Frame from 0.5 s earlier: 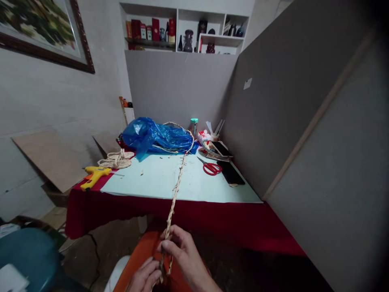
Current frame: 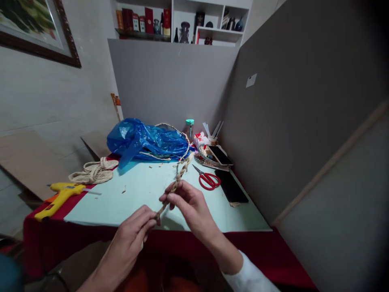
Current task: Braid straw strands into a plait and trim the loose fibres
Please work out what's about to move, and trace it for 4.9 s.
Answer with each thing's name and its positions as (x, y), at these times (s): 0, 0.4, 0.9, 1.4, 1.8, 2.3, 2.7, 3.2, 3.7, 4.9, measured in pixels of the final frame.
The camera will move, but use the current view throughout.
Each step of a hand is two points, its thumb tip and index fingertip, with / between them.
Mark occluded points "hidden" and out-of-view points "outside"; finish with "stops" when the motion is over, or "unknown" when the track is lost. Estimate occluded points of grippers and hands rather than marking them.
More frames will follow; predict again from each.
braided straw plait: (181, 174) (190, 137) (186, 137) (190, 135) (195, 139) (204, 148) (204, 145) (194, 139) (142, 159) (155, 152)
left hand: (157, 217)/(159, 232) (176, 154)/(176, 160) (170, 154)/(171, 155) (170, 152)/(168, 157) (178, 154)/(176, 161) (181, 161)/(180, 161) (183, 163)/(184, 168) (182, 161)/(188, 160) (180, 169)/(185, 173) (182, 167)/(181, 170)
right hand: (168, 193)/(169, 194) (186, 139)/(185, 139) (195, 153)/(191, 156) (191, 168)/(183, 167) (184, 166)/(180, 165) (184, 159)/(183, 166) (187, 158)/(188, 164) (186, 162)/(185, 165) (182, 166)/(184, 170) (181, 162)/(183, 165)

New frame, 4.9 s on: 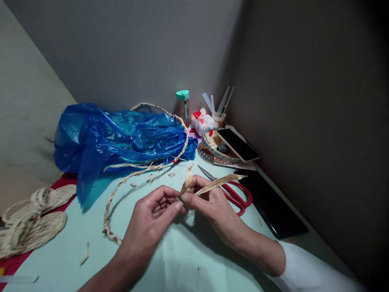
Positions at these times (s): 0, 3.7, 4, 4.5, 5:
braided straw plait: (119, 186) (84, 184) (140, 173) (103, 199) (103, 208)
left hand: (184, 202)/(182, 204) (74, 192)/(82, 191) (139, 181)/(139, 182) (168, 195)/(172, 195) (181, 210)/(186, 226)
right hand: (181, 196)/(186, 197) outside outside/(146, 288) (180, 205)/(181, 214) (176, 226)/(169, 198)

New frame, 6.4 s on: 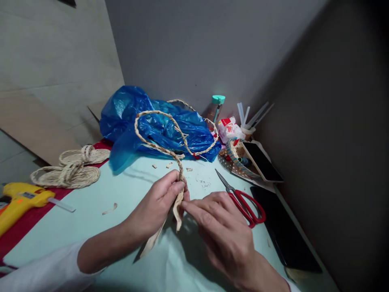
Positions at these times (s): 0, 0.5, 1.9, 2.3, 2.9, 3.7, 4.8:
braided straw plait: (157, 113) (193, 132) (151, 56) (192, 73) (195, 98) (196, 94) (209, 116)
red-handled scissors: (241, 200) (241, 200) (241, 200) (241, 200) (219, 194) (228, 193) (230, 198)
left hand: (187, 182)/(185, 193) (196, 206)/(187, 221) (144, 125)/(142, 135) (175, 140)/(178, 142) (175, 159)/(177, 170) (177, 160)/(179, 161) (193, 178)/(193, 180)
right hand: (203, 218)/(184, 205) (197, 194)/(200, 204) (116, 208)/(124, 187) unknown

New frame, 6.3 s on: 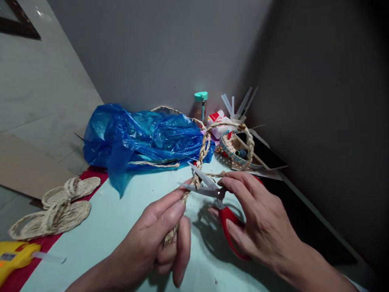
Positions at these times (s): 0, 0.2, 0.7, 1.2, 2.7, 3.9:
braided straw plait: (205, 144) (202, 142) (197, 143) (197, 141) (224, 165) (198, 139)
red-handled scissors: (222, 207) (225, 205) (234, 206) (236, 207) hidden (212, 186)
left hand: (189, 198)/(201, 190) (192, 203)/(201, 196) (193, 205)/(195, 194) (194, 205)/(196, 194) (208, 218)/(216, 224) (162, 177)/(166, 185)
right hand: (219, 205)/(217, 185) (229, 205)/(218, 187) (234, 200)/(224, 198) (232, 197)/(223, 190) (222, 203)/(222, 200) (227, 196)/(211, 183)

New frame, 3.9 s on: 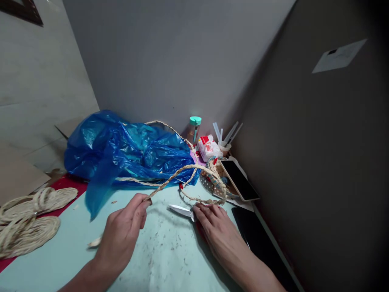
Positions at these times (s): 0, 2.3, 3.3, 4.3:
braided straw plait: (187, 167) (194, 221) outside outside
red-handled scissors: (193, 216) (211, 226) stops
left hand: (147, 201)/(150, 210) (149, 226)/(156, 226) (131, 213)/(140, 218) (155, 223)/(150, 223)

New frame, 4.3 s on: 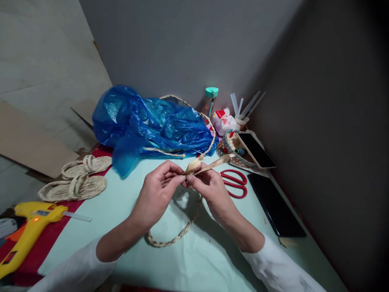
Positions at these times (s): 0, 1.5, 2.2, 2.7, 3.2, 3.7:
braided straw plait: (179, 236) (175, 239) (175, 237) (178, 236) (183, 255) (185, 253)
left hand: (188, 177)/(184, 177) (185, 179)/(184, 179) (176, 175)/(181, 173) (183, 183)/(186, 180) (193, 183)/(188, 183) (188, 176)/(182, 177)
right hand: (186, 176)/(189, 178) (187, 179)/(186, 181) (188, 183)/(181, 179) (189, 176)/(193, 175) (190, 176)/(191, 176) (191, 174)/(188, 177)

